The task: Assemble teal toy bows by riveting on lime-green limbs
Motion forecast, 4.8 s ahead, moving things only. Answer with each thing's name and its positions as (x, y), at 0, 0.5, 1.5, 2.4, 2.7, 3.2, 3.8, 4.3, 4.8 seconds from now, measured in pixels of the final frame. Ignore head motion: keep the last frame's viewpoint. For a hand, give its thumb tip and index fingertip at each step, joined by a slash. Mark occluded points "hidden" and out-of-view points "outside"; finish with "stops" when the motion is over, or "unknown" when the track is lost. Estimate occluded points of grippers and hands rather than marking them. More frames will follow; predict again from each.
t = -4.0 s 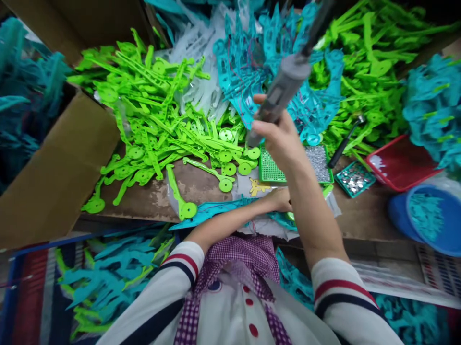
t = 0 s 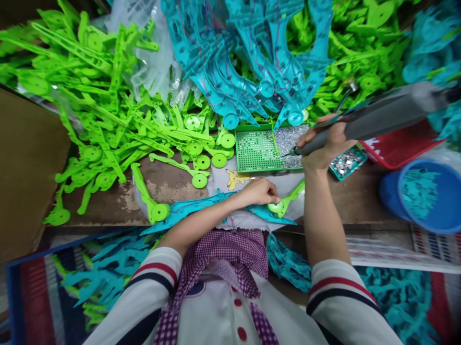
grey electric screwdriver: (375, 118) (408, 236) (393, 210) (386, 131) (342, 123) (370, 121) (362, 243) (347, 244) (377, 213)
right hand: (345, 121)/(323, 123) (407, 232)/(358, 202) (380, 203)/(348, 190) (347, 151)/(325, 142) (312, 127)/(302, 128) (347, 125)/(324, 120) (345, 232)/(318, 210) (320, 231)/(309, 217) (314, 203)/(311, 177)

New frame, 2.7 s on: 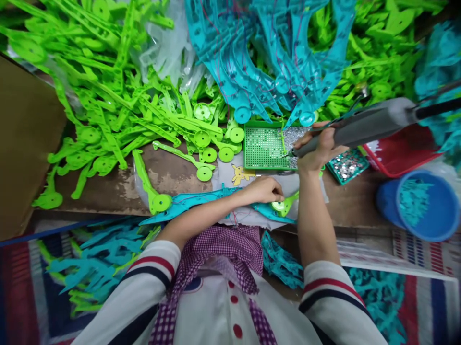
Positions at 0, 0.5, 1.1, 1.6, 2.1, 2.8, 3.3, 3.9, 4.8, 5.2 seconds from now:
grey electric screwdriver: (360, 127) (394, 125) (390, 245) (375, 246) (398, 217) (390, 195) (346, 149) (99, 25) stops
teal bow body with wires: (223, 196) (224, 196) (225, 196) (226, 196) (225, 193) (224, 195) (227, 208) stops
left hand: (282, 199)/(282, 198) (280, 199)/(281, 199) (281, 199)/(280, 200) (282, 200)/(280, 201) (281, 198)/(280, 199) (264, 200)/(266, 200) (234, 215)/(238, 211) (230, 186)/(233, 185) (238, 186)/(241, 185) (230, 193)/(233, 190)
right hand: (329, 128)/(316, 129) (369, 128)/(341, 121) (359, 233)/(329, 210) (330, 232)/(317, 217) (331, 203)/(325, 177) (327, 191)/(322, 181) (289, 183)/(297, 173) (232, 223)/(235, 218) (236, 203)/(239, 203) (241, 204)/(239, 201)

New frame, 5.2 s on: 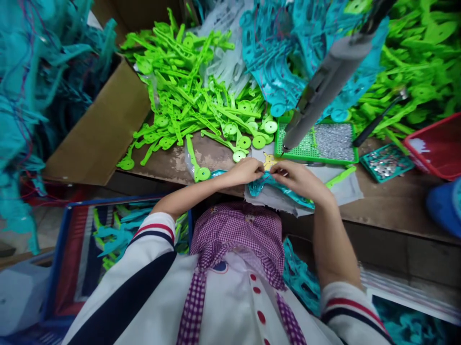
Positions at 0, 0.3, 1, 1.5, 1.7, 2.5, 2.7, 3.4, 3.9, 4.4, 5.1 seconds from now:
left hand: (260, 174)/(263, 174) (260, 173)/(255, 178) (256, 183)/(255, 180) (254, 184)/(254, 184) (255, 185)/(257, 186) (258, 177)/(254, 177) (252, 181)/(250, 181) (258, 187)/(257, 190) (256, 175)/(255, 175) (254, 184)/(253, 185) (257, 184)/(260, 186)
right hand: (273, 177)/(270, 177) (272, 167)/(263, 165) (267, 169)/(260, 171) (250, 167)/(247, 173) (250, 169)/(245, 175) (255, 188)/(254, 184) (265, 185)/(263, 183) (254, 168)/(247, 173) (251, 191)/(256, 185) (264, 175)/(260, 172) (266, 176)/(265, 175)

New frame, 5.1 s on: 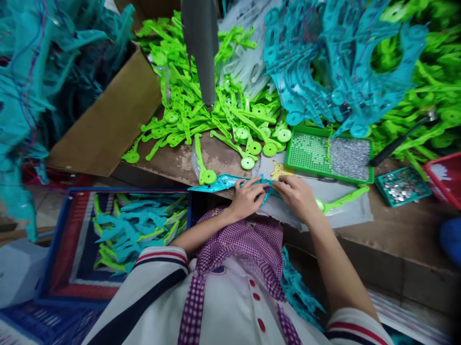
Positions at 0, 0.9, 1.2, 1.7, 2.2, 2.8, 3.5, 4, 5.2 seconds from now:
left hand: (264, 192)/(266, 194) (267, 193)/(267, 194) (267, 191)/(267, 193) (265, 193)/(266, 194) (273, 187)/(277, 179) (270, 187)/(281, 181) (270, 192)/(277, 192) (273, 190)/(285, 188) (275, 193)/(278, 192)
right hand: (274, 185)/(272, 184) (274, 184)/(272, 185) (274, 183)/(272, 184) (271, 184)/(275, 187) (272, 182)/(273, 185) (323, 190)/(322, 180) (289, 199)/(287, 194) (288, 197)/(287, 195) (298, 196)/(295, 198)

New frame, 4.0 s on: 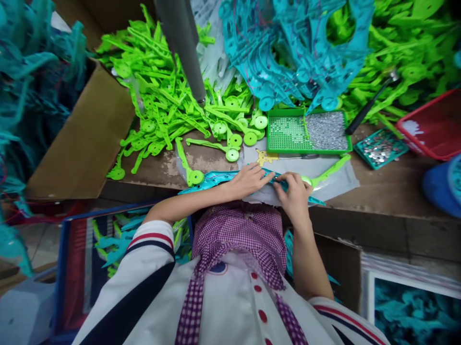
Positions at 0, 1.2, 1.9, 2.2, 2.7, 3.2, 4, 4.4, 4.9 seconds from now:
left hand: (261, 178)/(273, 174) (264, 181)/(267, 180) (263, 181)/(268, 182) (263, 181)/(266, 183) (255, 182)/(268, 181) (237, 190)/(240, 186) (261, 177)/(265, 177) (261, 176)/(266, 172) (260, 177)/(266, 178)
right hand: (277, 183)/(276, 181) (286, 179)/(284, 183) (282, 186)/(279, 183) (281, 191)/(276, 184) (275, 189)/(270, 182) (267, 189)/(263, 178) (268, 188)/(266, 176) (273, 187)/(274, 173) (271, 186)/(269, 180)

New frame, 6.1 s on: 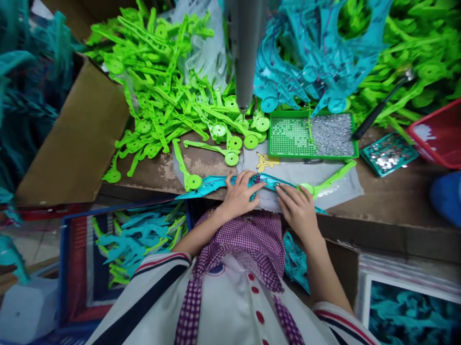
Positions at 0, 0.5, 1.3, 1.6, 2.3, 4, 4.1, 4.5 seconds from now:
teal bow cover shell: hidden hidden outside outside outside hidden (252, 177) (249, 180)
left hand: (256, 195)/(264, 185) (258, 194)/(264, 185) (259, 189)/(263, 184) (262, 190)/(264, 184) (259, 188)/(264, 183) (262, 197)/(263, 187) (263, 199)/(264, 185) (267, 206)/(264, 183)
right hand: (281, 201)/(274, 188) (278, 198)/(274, 187) outside unknown

